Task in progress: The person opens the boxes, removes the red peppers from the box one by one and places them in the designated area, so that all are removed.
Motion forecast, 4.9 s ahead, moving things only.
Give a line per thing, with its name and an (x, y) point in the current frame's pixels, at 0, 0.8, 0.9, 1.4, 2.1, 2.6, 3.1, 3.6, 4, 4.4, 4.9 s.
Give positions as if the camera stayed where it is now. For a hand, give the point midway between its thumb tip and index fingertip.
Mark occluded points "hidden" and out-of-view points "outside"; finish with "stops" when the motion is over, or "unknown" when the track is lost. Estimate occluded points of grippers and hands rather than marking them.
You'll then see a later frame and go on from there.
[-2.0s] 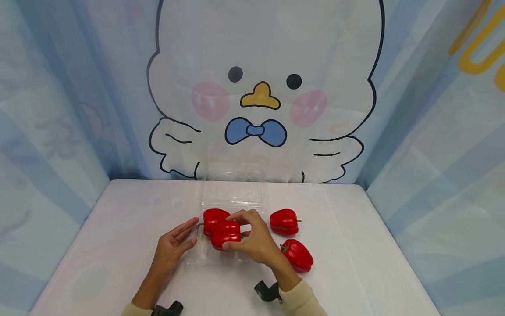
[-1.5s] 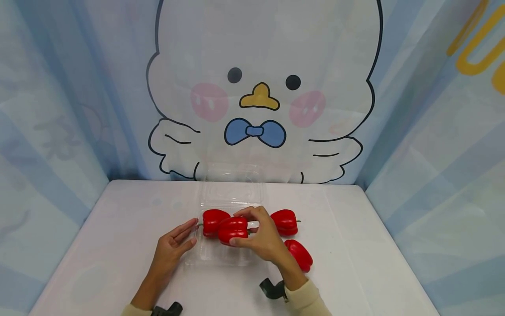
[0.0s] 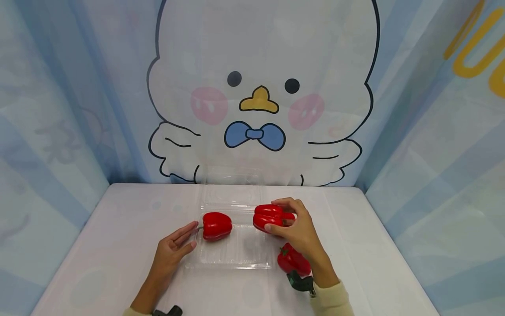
red bell pepper: (268, 219) (287, 216) (289, 216) (298, 217) (307, 218) (312, 219) (317, 220) (319, 222) stops
right hand: (271, 213) (290, 210) (291, 210) (301, 211) (310, 211) (315, 212) (320, 214) stops

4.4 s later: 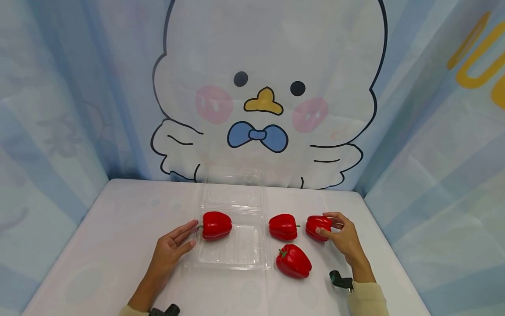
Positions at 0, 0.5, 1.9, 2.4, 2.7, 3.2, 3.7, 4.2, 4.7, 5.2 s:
right hand: (321, 220) (321, 219) (320, 208) (310, 209) (302, 209) (290, 209) (279, 210) (267, 215) (261, 217) (254, 218)

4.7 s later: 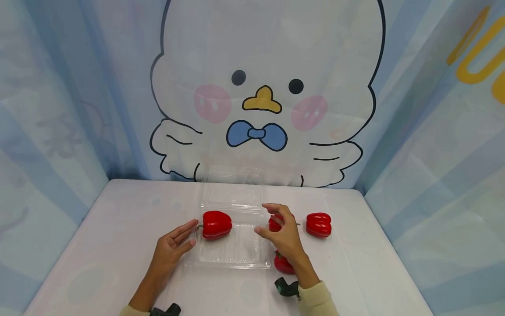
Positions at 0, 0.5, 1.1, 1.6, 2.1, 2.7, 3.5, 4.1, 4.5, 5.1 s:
red bell pepper: (217, 224) (217, 224) (217, 224) (217, 224) (217, 224) (217, 224) (217, 227) (220, 225) (226, 223) (242, 220)
right hand: (261, 216) (253, 217) (244, 218) (234, 219) (225, 219) (218, 221) (217, 224) (220, 223) (227, 221) (243, 218)

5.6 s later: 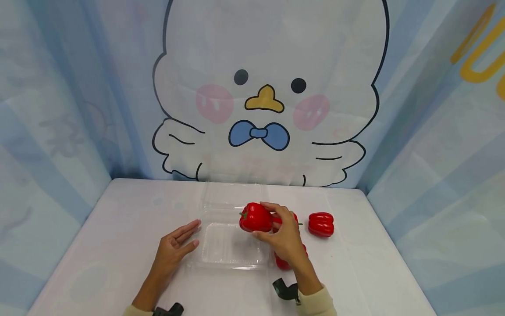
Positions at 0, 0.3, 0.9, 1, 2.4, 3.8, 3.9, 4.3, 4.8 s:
red bell pepper: (256, 218) (262, 218) (276, 220) (279, 221) (311, 226) (323, 239) (324, 240) (328, 248) (329, 249)
right hand: (259, 217) (265, 217) (279, 219) (281, 220) (313, 224) (325, 236) (326, 237) (329, 243) (331, 244)

